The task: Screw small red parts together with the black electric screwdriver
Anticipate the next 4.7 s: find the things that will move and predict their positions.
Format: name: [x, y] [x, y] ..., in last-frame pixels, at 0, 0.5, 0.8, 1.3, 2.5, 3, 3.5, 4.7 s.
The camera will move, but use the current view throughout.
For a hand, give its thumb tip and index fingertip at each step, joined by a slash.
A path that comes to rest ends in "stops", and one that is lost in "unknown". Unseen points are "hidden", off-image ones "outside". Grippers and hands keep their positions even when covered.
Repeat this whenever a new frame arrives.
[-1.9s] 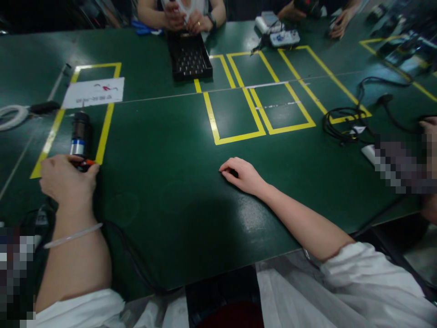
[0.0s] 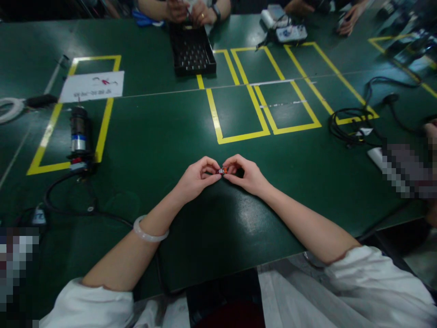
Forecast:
black electric screwdriver: [80, 138] [80, 138] [80, 138] [80, 138] [80, 138] [79, 138] hidden [221, 142]
left hand: [223, 176]/[219, 170] [223, 177]/[219, 169] [222, 174]/[220, 168] [222, 177]/[219, 168] [215, 168]/[217, 167] [105, 157]/[76, 149] unknown

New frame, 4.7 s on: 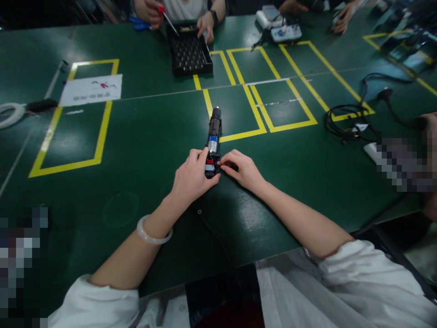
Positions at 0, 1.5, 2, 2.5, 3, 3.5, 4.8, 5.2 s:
black electric screwdriver: [214, 139] [131, 136] [81, 138] stops
small red part assembly: [218, 163] [134, 159] [90, 157] [155, 164] [218, 170] [214, 167] [212, 162] [213, 161]
left hand: [218, 174]/[209, 151] [145, 158]/[125, 143] [100, 155]/[81, 141] unknown
right hand: [222, 167]/[221, 167] [226, 171]/[219, 165] [225, 171]/[218, 165] [222, 172]/[218, 167] [218, 176]/[218, 170] [214, 172]/[215, 166] [216, 166]/[214, 162] [217, 167]/[213, 163]

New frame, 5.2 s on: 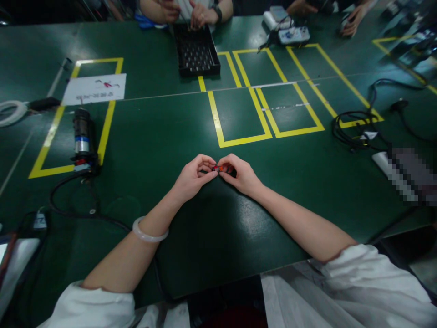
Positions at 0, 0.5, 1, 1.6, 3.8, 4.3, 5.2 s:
black electric screwdriver: [83, 139] [83, 139] [83, 139] [83, 139] [147, 140] [217, 142] [219, 141]
left hand: [219, 174]/[215, 165] [219, 174]/[215, 167] [218, 172]/[215, 167] [216, 171]/[215, 167] [170, 170]/[153, 149] [217, 176]/[211, 149] [224, 172]/[212, 150]
right hand: [222, 173]/[219, 170] [221, 173]/[218, 169] [219, 172]/[219, 168] [220, 173]/[219, 169] [221, 171]/[221, 166] [226, 166]/[226, 164] [230, 164]/[225, 164]

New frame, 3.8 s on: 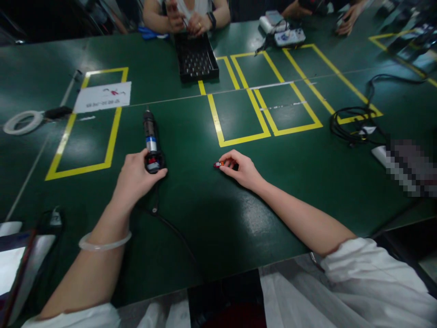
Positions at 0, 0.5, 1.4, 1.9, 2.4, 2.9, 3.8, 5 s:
black electric screwdriver: [151, 140] [215, 140] [217, 139] [207, 141] [117, 144] [96, 145] stops
small red part assembly: [218, 164] [222, 161] [220, 163] [203, 164] [120, 165] [105, 163] [222, 170] [217, 167]
left hand: [173, 169]/[157, 150] [217, 174]/[211, 148] [224, 170]/[212, 149] [208, 166]/[198, 146] [133, 161]/[112, 150] [115, 161]/[99, 158] [221, 168]/[224, 157] [220, 171]/[217, 166]
right hand: [221, 168]/[220, 164] [225, 164]/[226, 162] [229, 162]/[224, 161] [229, 161]/[226, 163] [229, 162]/[225, 163] [229, 162]/[225, 164] [218, 177]/[219, 173] [220, 171]/[220, 165]

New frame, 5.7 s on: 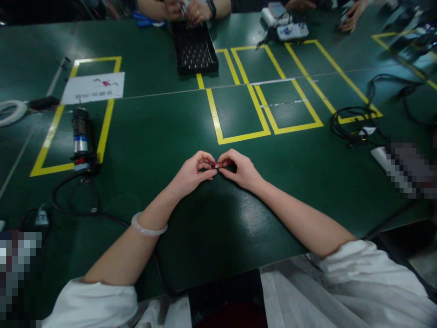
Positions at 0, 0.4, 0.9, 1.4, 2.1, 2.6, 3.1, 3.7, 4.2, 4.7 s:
black electric screwdriver: [82, 139] [82, 139] [82, 139] [82, 139] [81, 139] [83, 140] [132, 137] [204, 138] [215, 140] [214, 138]
left hand: [219, 173]/[214, 163] [219, 171]/[214, 163] [217, 169]/[215, 163] [217, 169]/[215, 159] [105, 160]/[81, 146] [103, 165]/[86, 155] [152, 166]/[133, 146] [210, 173]/[202, 147] [216, 174]/[211, 149] [219, 165]/[210, 143]
right hand: [222, 170]/[220, 166] [222, 170]/[220, 166] [221, 171]/[219, 167] [221, 170]/[219, 166] [221, 170]/[220, 166] [221, 170]/[219, 166] [222, 169]/[220, 165] [224, 165]/[223, 161] [223, 167]/[220, 162] [228, 163]/[225, 161]

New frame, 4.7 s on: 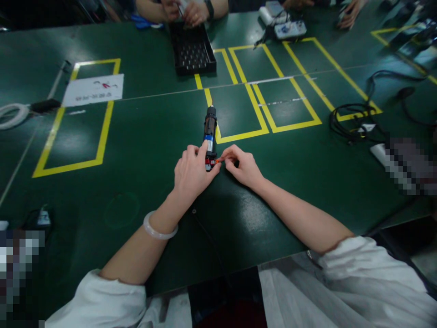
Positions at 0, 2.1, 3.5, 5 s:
black electric screwdriver: [210, 137] hidden [65, 138] [65, 138]
right hand: [226, 162]/[222, 160] [222, 169]/[220, 169] [221, 169]/[222, 165] [225, 169]/[224, 164]

